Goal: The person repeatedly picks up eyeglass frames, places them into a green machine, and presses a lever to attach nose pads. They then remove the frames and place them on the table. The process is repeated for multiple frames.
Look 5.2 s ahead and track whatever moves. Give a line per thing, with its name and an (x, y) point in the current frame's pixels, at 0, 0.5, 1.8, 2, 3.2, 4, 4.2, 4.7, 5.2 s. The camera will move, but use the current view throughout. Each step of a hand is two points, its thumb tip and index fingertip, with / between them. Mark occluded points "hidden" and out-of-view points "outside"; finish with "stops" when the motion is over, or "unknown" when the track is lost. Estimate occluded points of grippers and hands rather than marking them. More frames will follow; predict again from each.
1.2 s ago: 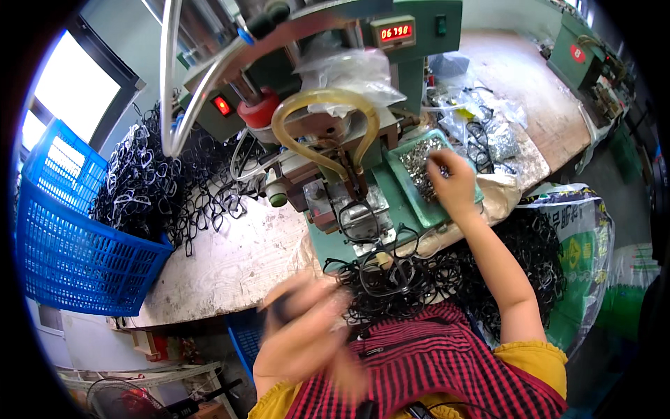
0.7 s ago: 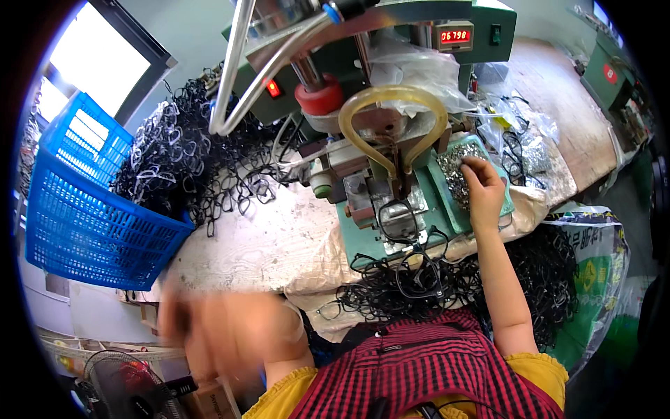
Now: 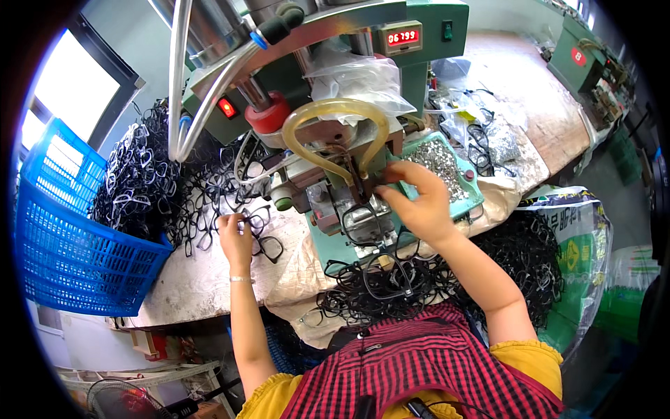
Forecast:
black eyeglass frame: (241, 222) (220, 220) (364, 234) (364, 234) hidden hidden hidden hidden hidden
black eyeglass frame: (266, 238) (266, 238) (266, 238) (265, 237) (323, 267) (364, 234) stops
black eyeglass frame: hidden hidden hidden hidden (242, 249) (242, 249) (242, 249) (222, 245) (271, 231)
small black block: hidden hidden hidden hidden (309, 229) (293, 288) hidden hidden hidden
left hand: (245, 224)/(241, 219) (221, 205)/(235, 192) (250, 251)/(243, 239) (269, 242)/(269, 232) (331, 249)/(338, 241) (326, 287)/(324, 277) (200, 254)/(194, 246) (228, 246)/(227, 247) (267, 236)/(270, 231)
right hand: (385, 191)/(386, 168) (365, 198)/(370, 162) (438, 165)/(437, 161) (422, 164)/(421, 158) (380, 210)/(375, 180) (431, 170)/(429, 164) (435, 169)/(434, 164) (465, 190)/(466, 184) (375, 195)/(380, 171)

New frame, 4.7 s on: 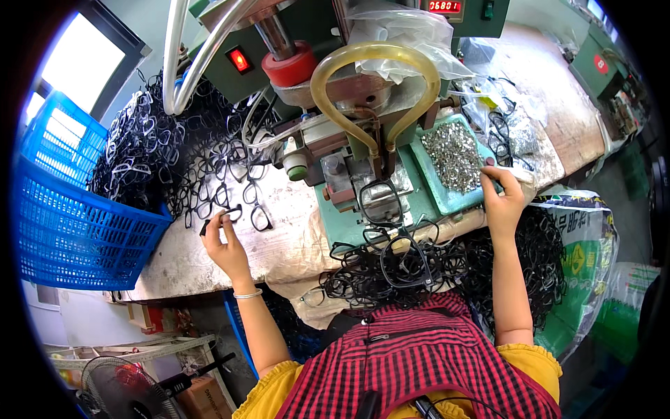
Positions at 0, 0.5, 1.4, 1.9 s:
black eyeglass frame: (222, 218) (274, 204) (377, 211) (395, 204)
small black block: hidden hidden (354, 211) (314, 166)
left hand: (228, 219)/(226, 219) (271, 209)/(274, 205) (390, 243)/(398, 234) (318, 188)/(296, 165)
right hand: (485, 177)/(485, 170) (394, 172)/(401, 147) (447, 164)/(448, 157) (455, 152)/(454, 145)

